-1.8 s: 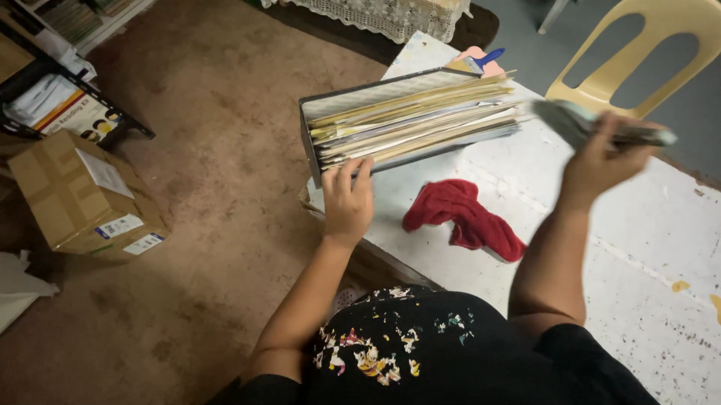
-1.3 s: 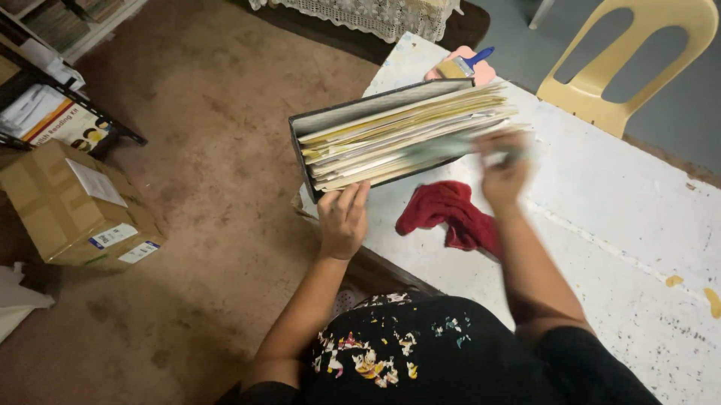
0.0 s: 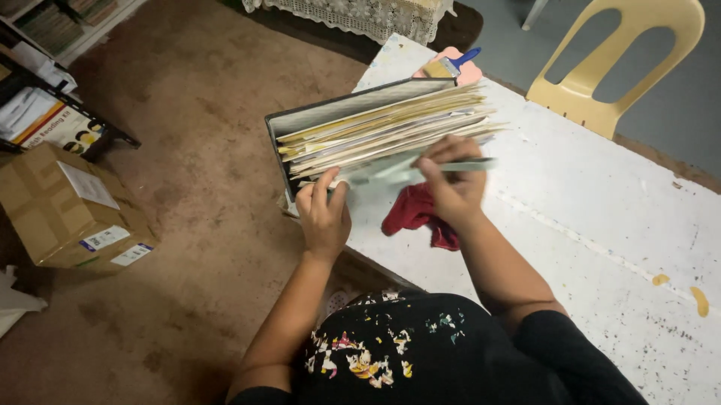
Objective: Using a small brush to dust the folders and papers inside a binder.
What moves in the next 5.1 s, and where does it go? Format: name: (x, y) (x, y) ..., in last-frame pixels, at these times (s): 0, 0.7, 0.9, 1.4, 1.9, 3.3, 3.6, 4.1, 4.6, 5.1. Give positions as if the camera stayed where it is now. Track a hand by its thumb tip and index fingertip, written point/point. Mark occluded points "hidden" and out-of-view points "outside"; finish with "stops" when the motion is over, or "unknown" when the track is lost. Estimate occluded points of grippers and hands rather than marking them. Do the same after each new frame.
pale green hand brush: (415, 169) (520, 138) (519, 133) (510, 151) (536, 122) (500, 124) (533, 102) (530, 100) (549, 102) (505, 129)
dark file box of folders and papers: (375, 133) (381, 126) (381, 121) (385, 138) (384, 129) (382, 126) (382, 119) stops
left hand: (337, 187)/(346, 189) (395, 162)/(399, 151) (409, 150)/(410, 150) (405, 172)/(411, 174) (404, 159)/(409, 162) (404, 154)/(408, 155) (406, 143)/(406, 148) stops
right hand: (429, 153)/(442, 156) (540, 129)/(549, 140) (536, 127)/(546, 138) (531, 138)/(539, 143) (548, 111)/(561, 121) (490, 121)/(504, 128) (536, 103)/(542, 104) (533, 102)/(533, 101) (545, 96)/(544, 104) (520, 119)/(542, 121)

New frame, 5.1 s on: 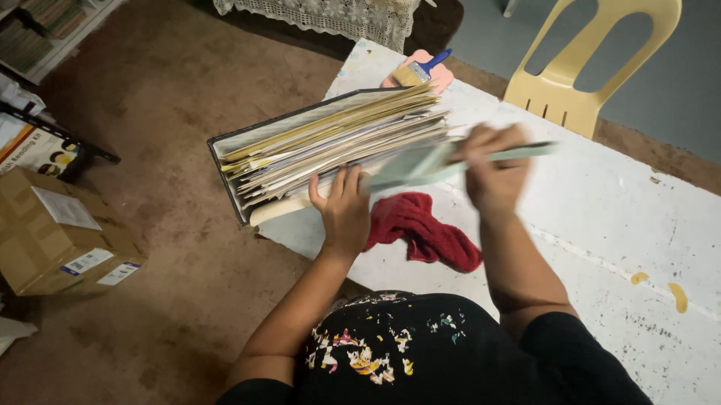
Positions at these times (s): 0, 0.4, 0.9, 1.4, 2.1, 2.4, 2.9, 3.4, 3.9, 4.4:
pale green hand brush: (453, 161) (504, 116) (525, 109) (464, 138) (495, 128) (470, 154) (533, 153) (443, 170) (451, 189) (465, 149)
left hand: (362, 177)/(364, 181) (359, 166)/(359, 169) (357, 170)/(362, 174) (361, 174)/(362, 179) (360, 173)/(361, 178) (362, 175)/(362, 178) (362, 174)/(365, 187) (378, 194)/(379, 189) (389, 177)/(392, 165) (395, 185)/(395, 175)
right hand: (466, 152)/(490, 152) (502, 102)/(514, 117) (522, 104)/(526, 111) (448, 143)/(460, 155) (500, 121)/(512, 128) (475, 146)/(488, 160) (528, 143)/(543, 133) (436, 169)/(433, 151) (445, 180)/(445, 160) (475, 149)/(487, 149)

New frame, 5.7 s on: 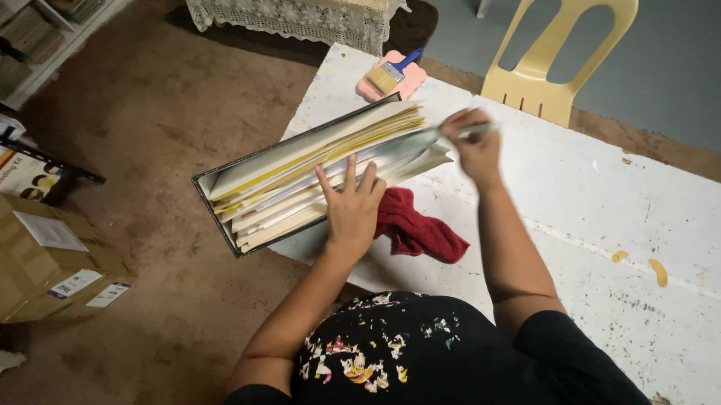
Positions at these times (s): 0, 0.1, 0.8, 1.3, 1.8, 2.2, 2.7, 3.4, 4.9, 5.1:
pale green hand brush: (434, 137) (489, 119) (497, 116) (475, 123) (419, 154) (485, 116) (501, 116) (498, 99) (409, 130) (407, 131)
left hand: (378, 180)/(376, 186) (376, 179)/(373, 185) (366, 171)/(368, 171) (376, 182)/(374, 181) (371, 183)/(373, 184) (370, 181)/(374, 177) (361, 176)/(369, 150) (361, 171)/(369, 155) (360, 177)/(362, 161) (313, 197)/(315, 163)
right hand: (441, 129)/(452, 130) (476, 111)/(487, 114) (490, 109)/(499, 111) (470, 126)/(481, 128) (426, 151)/(442, 147) (490, 119)/(503, 125) (501, 110)/(515, 117) (502, 89)/(510, 99) (414, 120)/(429, 128) (415, 121)/(427, 128)

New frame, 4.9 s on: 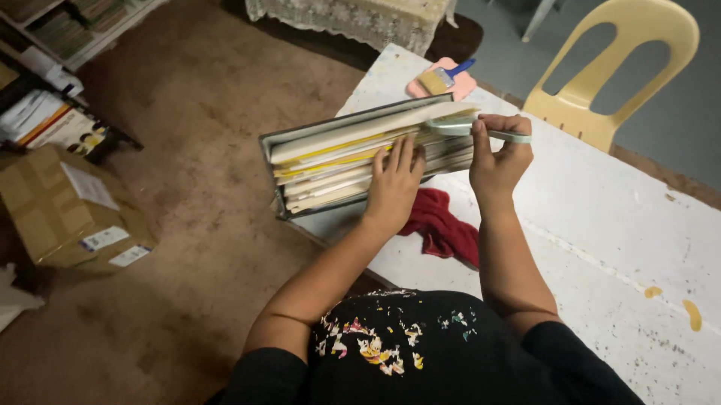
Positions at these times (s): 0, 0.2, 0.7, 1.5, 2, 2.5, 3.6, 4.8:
pale green hand brush: (473, 128) (471, 129) (401, 141) (389, 155) (512, 107) (535, 126) (440, 142) (536, 115)
left hand: (413, 170)/(418, 154) (364, 182)/(374, 149) (333, 186)/(336, 167) (341, 195)/(339, 170) (343, 207)/(338, 166) (344, 202)/(340, 162) (333, 212)/(345, 184) (335, 204)/(340, 180)
right hand: (480, 119)/(494, 129) (480, 120)/(492, 128) (401, 136)/(411, 139) (404, 150)/(413, 154) (513, 100)/(526, 107) (534, 117)/(538, 120) (449, 137)/(464, 140) (536, 102)/(549, 114)

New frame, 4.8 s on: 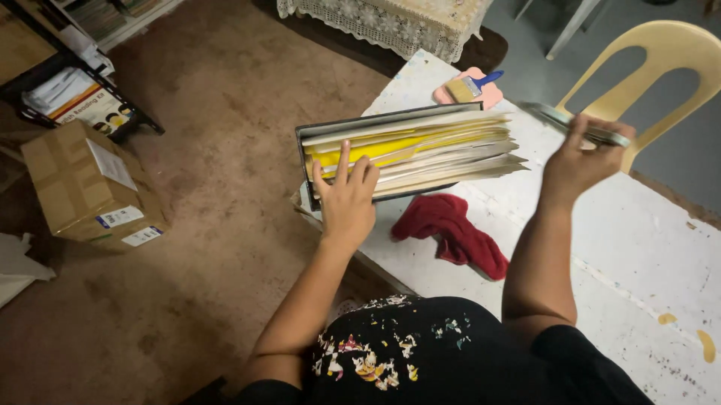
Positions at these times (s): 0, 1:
pale green hand brush: (572, 124) (426, 138)
right hand: (573, 111)/(586, 123) (466, 147)/(453, 141)

